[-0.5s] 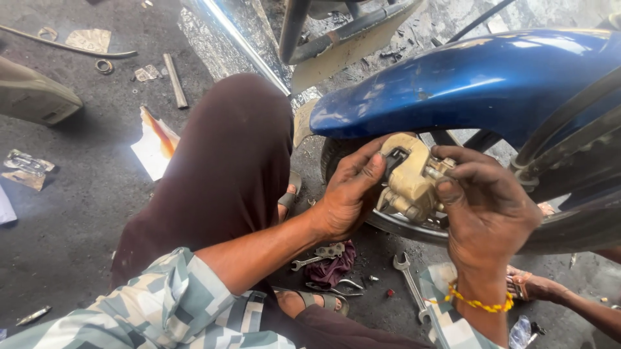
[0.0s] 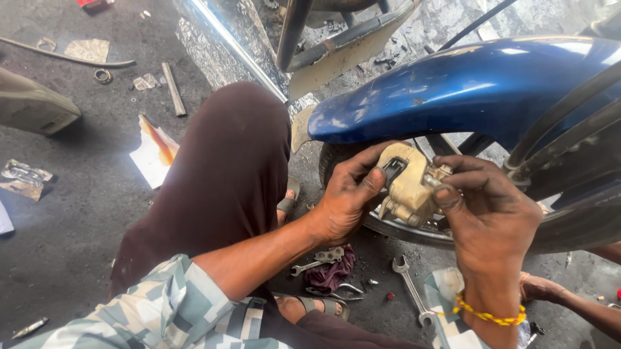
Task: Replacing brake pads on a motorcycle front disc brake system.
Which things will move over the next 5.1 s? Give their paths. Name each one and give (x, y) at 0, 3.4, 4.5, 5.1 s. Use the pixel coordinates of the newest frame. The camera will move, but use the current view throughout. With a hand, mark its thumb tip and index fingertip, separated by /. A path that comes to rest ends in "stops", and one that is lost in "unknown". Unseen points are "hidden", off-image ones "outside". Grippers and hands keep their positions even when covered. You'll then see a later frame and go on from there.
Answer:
gold brake caliper assembly: (408, 183) (456, 123) (445, 159) (451, 162)
left hand: (380, 173)/(400, 147) (445, 89)/(453, 111) (441, 118)/(442, 132) (436, 114)/(441, 131)

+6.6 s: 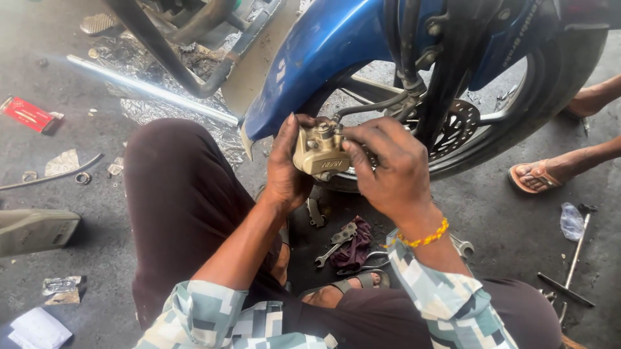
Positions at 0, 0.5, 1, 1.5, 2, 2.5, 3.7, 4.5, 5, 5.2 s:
gold brake caliper assembly: (321, 151) (320, 155) (326, 157) (337, 146) (361, 146) (351, 146) (379, 175) (383, 172) (379, 171) (374, 167)
left hand: (289, 116)/(314, 123) (294, 124)/(316, 129) (285, 120)/(315, 128) (274, 121)/(331, 126) (300, 139)/(343, 134) (306, 147)/(343, 142) (340, 197)/(340, 163) (341, 188)/(338, 166) (339, 194)/(340, 166) (333, 187)/(334, 162)
right hand: (343, 144)/(345, 132) (322, 156)/(323, 145) (360, 149)/(366, 141) (347, 188)/(380, 140) (396, 166)/(406, 157) (381, 166)/(396, 158) (428, 192)/(432, 171) (434, 184)/(433, 165) (429, 184)/(432, 165) (419, 181)/(425, 165)

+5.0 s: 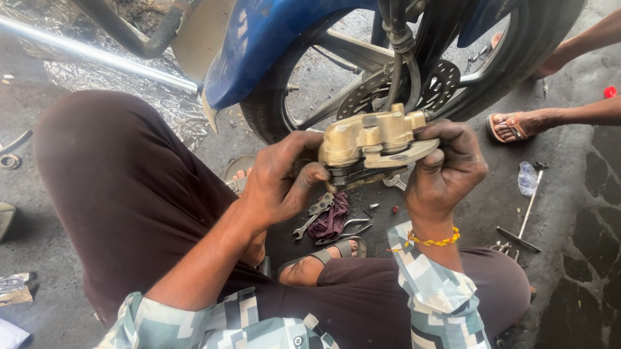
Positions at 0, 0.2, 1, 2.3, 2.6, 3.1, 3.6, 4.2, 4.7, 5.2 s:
gold brake caliper assembly: (374, 145) (368, 141) (351, 135) (341, 131) (333, 128) (330, 128) (327, 133) (331, 135) stops
left hand: (332, 174)/(329, 142) (325, 166)/(323, 137) (306, 149)/(311, 131) (313, 153)/(308, 109) (319, 152)/(304, 108) (320, 153)/(304, 104) (330, 167)/(307, 96) (337, 170)/(315, 94) (338, 171)/(319, 103) (331, 166)/(316, 118)
right hand: (430, 157)/(428, 135) (419, 154)/(420, 135) (394, 134)/(404, 136) (375, 138)/(391, 139) (364, 139)/(385, 138) (363, 140)/(381, 140) (354, 150)/(378, 138) (378, 145)/(382, 139) stops

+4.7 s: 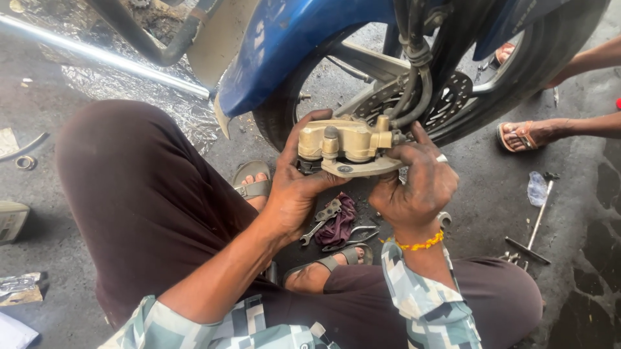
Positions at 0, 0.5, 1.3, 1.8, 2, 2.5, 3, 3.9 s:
gold brake caliper assembly: (346, 144) (343, 147) (347, 143) (347, 142) (348, 140) (346, 142) (342, 142) (336, 133)
left hand: (348, 181)/(329, 113) (340, 176)/(326, 127) (340, 176)/(330, 129) (339, 169)/(332, 132) (339, 170)/(331, 132) (341, 171)/(332, 134) (333, 168)/(327, 134) (330, 154)/(333, 135)
right hand: (384, 151)/(393, 151) (386, 152)/(392, 149) (390, 146)/(395, 146) (391, 145)/(396, 147) (395, 148)/(398, 148) (393, 157)/(399, 144) (393, 153)/(387, 144) (373, 144)/(393, 136)

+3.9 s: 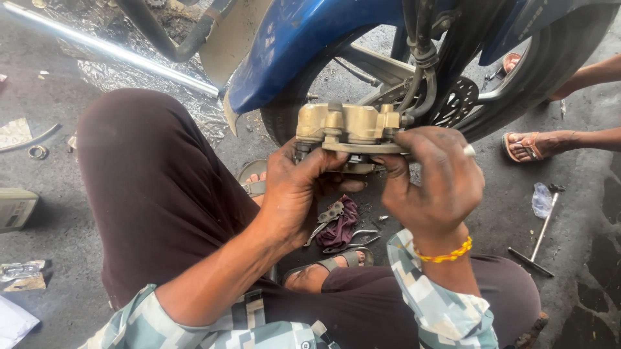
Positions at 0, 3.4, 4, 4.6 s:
left hand: (341, 151)/(343, 133) (332, 155)/(332, 124) (332, 162)/(331, 128) (335, 156)/(337, 131)
right hand: (384, 142)/(404, 135) (541, 155)/(526, 145) (390, 169)/(396, 167) (374, 161)/(400, 145)

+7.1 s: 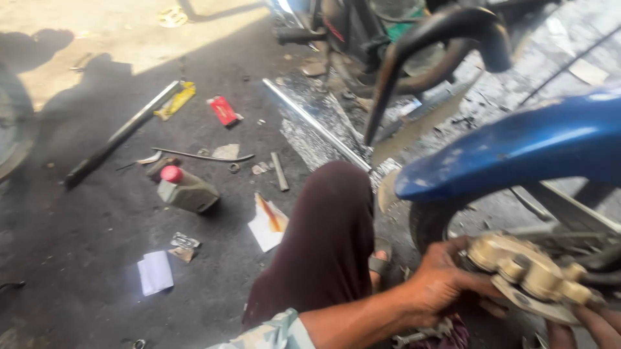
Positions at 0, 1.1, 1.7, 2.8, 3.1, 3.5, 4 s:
gold brake caliper assembly: (527, 275) (517, 282) (517, 283) (517, 283) (515, 281) (524, 283) (536, 279)
left hand: (497, 289)/(495, 252) (495, 289)/(493, 256) (501, 291)/(499, 257) (498, 291)/(494, 257) (496, 290)/(493, 255) (504, 295)/(502, 255) (512, 303)/(504, 260)
right hand: (569, 320)/(586, 315) (554, 325)/(575, 321) (545, 337)/(576, 324) (547, 335)/(573, 330) (539, 339)/(571, 329) (554, 331)/(586, 329) (572, 326)/(607, 319)

